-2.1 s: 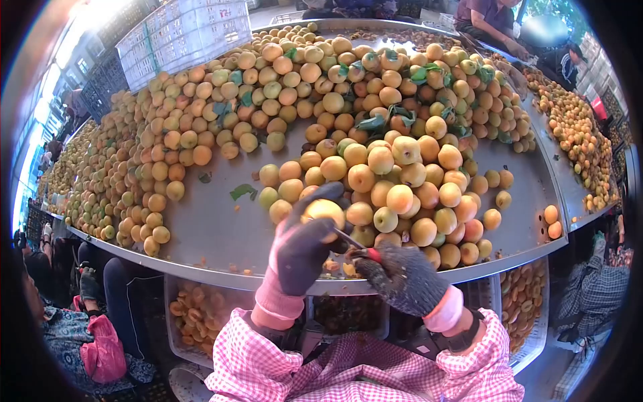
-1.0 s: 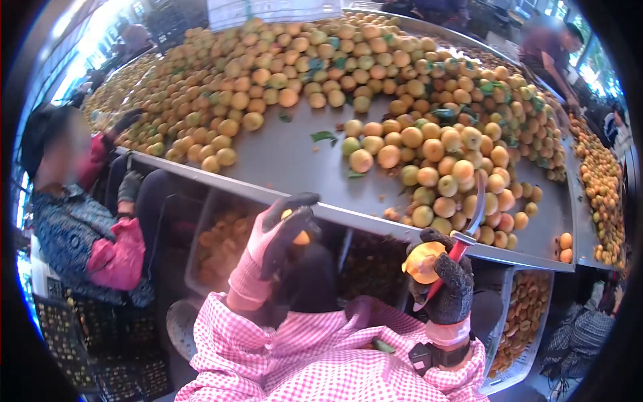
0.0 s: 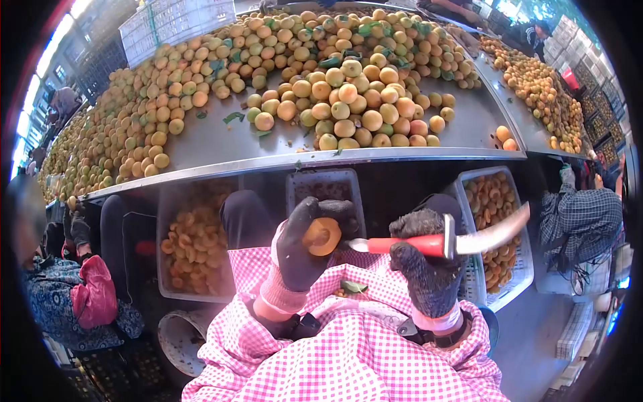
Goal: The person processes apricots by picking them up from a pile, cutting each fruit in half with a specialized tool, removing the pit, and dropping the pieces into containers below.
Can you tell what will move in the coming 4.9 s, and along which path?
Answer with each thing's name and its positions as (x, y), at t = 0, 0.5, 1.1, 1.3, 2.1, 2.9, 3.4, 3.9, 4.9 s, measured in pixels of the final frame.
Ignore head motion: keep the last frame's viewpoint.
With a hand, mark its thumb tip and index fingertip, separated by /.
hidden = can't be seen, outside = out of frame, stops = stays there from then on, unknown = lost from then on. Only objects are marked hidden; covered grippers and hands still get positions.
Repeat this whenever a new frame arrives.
red-handled curved pitting knife: (447, 243) (408, 279) (415, 258) (404, 254) (423, 280) (413, 272) (409, 217) (366, 103) (342, 108)
yellow-orange apricot: (321, 236) (312, 228) (305, 219) (310, 220) (326, 229) (310, 244) (298, 201) (298, 122) (299, 114)
left hand: (344, 238)/(329, 199) (333, 224)/(317, 187) (327, 215)/(308, 184) (329, 218)/(314, 188) (320, 222)/(325, 203) (335, 239)/(333, 212) (297, 179)/(304, 175) (300, 120)/(292, 100) (304, 105)/(303, 93)
right hand: (391, 249)/(403, 234) (356, 266)/(359, 247) (359, 240)/(361, 228) (356, 243)/(359, 227) (372, 271)/(380, 240) (359, 280)/(358, 251) (336, 217)/(341, 202) (317, 114)/(321, 109) (309, 110)/(309, 103)

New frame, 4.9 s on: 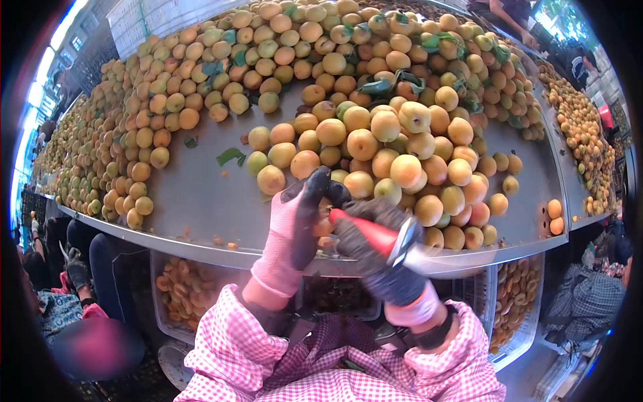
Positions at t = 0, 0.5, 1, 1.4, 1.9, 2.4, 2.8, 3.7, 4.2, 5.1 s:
red-handled curved pitting knife: (401, 246) (417, 241) (392, 281) (389, 266) (461, 219) (477, 215) (447, 228) (321, 217) stops
yellow-orange apricot: (323, 218) (331, 224) (322, 198) (289, 193) (163, 264) hidden hidden hidden hidden hidden
pale yellow apricot: (282, 155) (282, 155) (282, 155) (282, 155) (282, 155) hidden hidden (298, 202) (284, 210) (291, 204)
left hand: (334, 199)/(334, 176) (336, 183)/(335, 184) (309, 172)/(314, 171) (253, 160)/(289, 160) (142, 241)/(164, 228) (291, 176)/(288, 141) (287, 182)/(278, 157) (300, 181)/(309, 161) (293, 200)/(285, 168) (306, 189)/(286, 157)
right hand: (342, 240)/(343, 217) (351, 241)/(352, 223) (338, 262)/(344, 230) (352, 246)/(360, 217) (403, 250)/(404, 224) (432, 235)/(441, 231) (394, 250)/(401, 245) (311, 243)/(317, 232) (297, 243)/(306, 234) (301, 237)/(312, 224)

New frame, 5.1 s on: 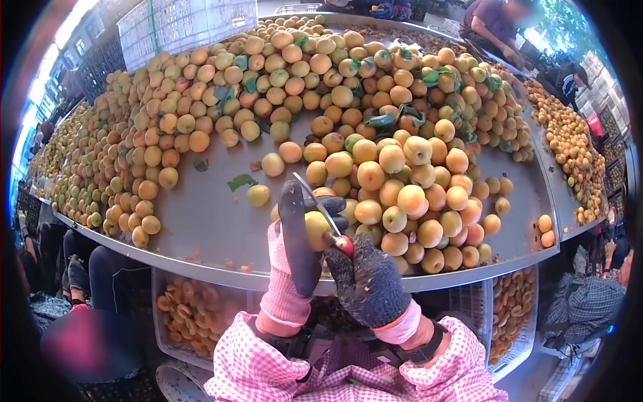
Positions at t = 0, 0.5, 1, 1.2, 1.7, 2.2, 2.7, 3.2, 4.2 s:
red-handled curved pitting knife: (340, 239) (361, 261) (378, 243) (391, 254) (397, 249) (389, 251) (375, 240) (372, 257) (369, 251)
pale yellow apricot: (316, 230) (326, 220) (359, 214) (375, 224) (375, 223) (362, 226) (351, 221) (340, 240) (339, 236)
left hand: (331, 216)/(313, 188) (349, 211)/(320, 177) (347, 211)/(358, 181) (352, 217)/(370, 197) (363, 214)/(367, 210) (380, 229)/(371, 204) (362, 222)/(348, 190) (363, 232)/(359, 225) (357, 253)/(309, 180)
right hand: (326, 259)/(335, 247) (347, 282)/(348, 268) (374, 267)/(366, 251) (375, 275)/(370, 262) (393, 275)/(386, 257) (390, 274)/(379, 263) (371, 258)/(379, 251) (367, 273)/(370, 266) (365, 271)/(380, 264)

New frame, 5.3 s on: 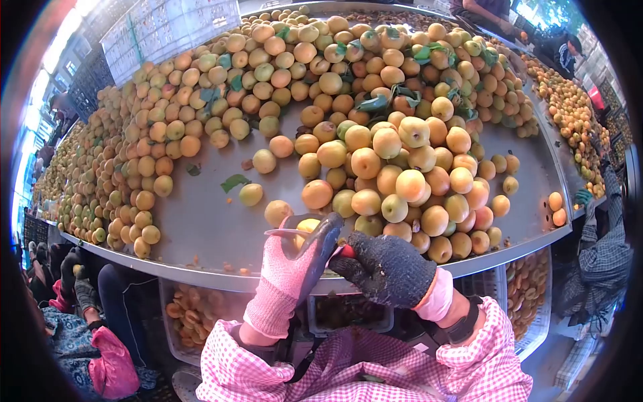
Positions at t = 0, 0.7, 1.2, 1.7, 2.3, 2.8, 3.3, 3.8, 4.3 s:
red-handled curved pitting knife: (337, 247) (379, 237) (381, 196) (383, 326) outside outside outside outside outside
pale yellow apricot: (310, 234) (322, 244) (337, 228) (338, 346) outside outside outside outside outside
left hand: (327, 231)/(325, 218) (336, 252)/(325, 203) (350, 252)/(321, 203) (176, 291)/(197, 281) outside outside outside/(349, 397) outside/(354, 397) (352, 401)/(360, 389)
right hand: (340, 268)/(335, 257) (343, 276)/(358, 239) (347, 211)/(345, 203) (345, 358)/(351, 309) outside outside outside outside outside

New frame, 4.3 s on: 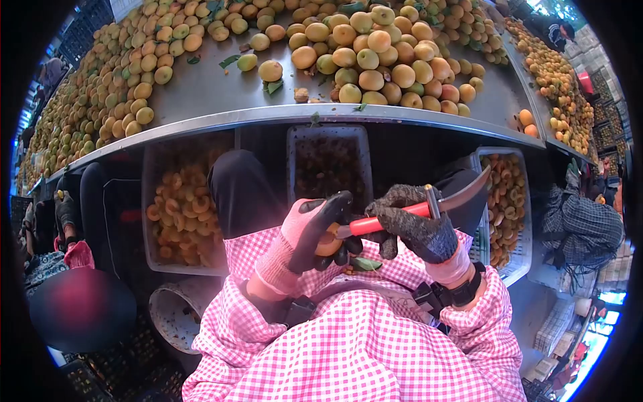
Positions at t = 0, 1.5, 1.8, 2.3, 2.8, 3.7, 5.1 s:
red-handled curved pitting knife: (432, 206) (346, 89) (330, 113) (356, 106) (384, 70) (421, 68) (317, 62)
pale yellow apricot: (328, 240) (305, 58) (310, 69) (319, 71) (297, 55) hidden hidden
orange apricot: (304, 57) (304, 57) (304, 57) (304, 57) (304, 57) (305, 54) (296, 69)
left hand: (342, 232)/(350, 197) (293, 32)/(317, 47) (312, 52)/(310, 53) (328, 48)/(320, 52) (286, 34)/(298, 39) (303, 67)/(304, 37) (291, 41)/(291, 42)
right hand: (383, 216)/(375, 214) (318, 82)/(317, 58) (318, 98)/(315, 73) (325, 92)/(325, 73) (348, 60)/(358, 52) (390, 64)/(396, 61) (312, 71)/(324, 64)

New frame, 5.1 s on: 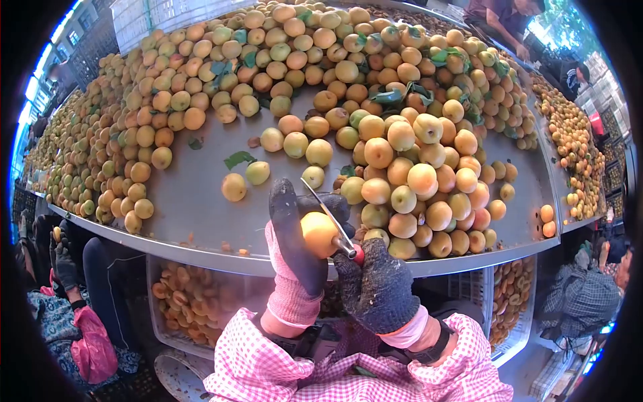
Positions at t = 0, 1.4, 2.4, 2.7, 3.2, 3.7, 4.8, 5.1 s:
red-handled curved pitting knife: (348, 247) (391, 234) (384, 213) (378, 221) (344, 233) (378, 212) (373, 176) (396, 185)
orange apricot: (318, 234) (375, 205) (327, 211) (311, 219) (312, 213) (320, 201) (349, 220) (337, 208)
left hand: (315, 209)/(314, 194) (349, 207)/(358, 178) (318, 228)/(313, 206) (311, 235)/(300, 207) (302, 209)/(312, 182) (317, 207)/(295, 191) (354, 249)/(353, 199) (346, 220)/(338, 181)
right hand: (340, 262)/(356, 251) (374, 268)/(367, 246) (384, 240)/(384, 215) (376, 254)/(368, 234) (342, 250)/(344, 243) (390, 240)/(381, 222) (360, 211)/(364, 196) (376, 211)/(378, 195)

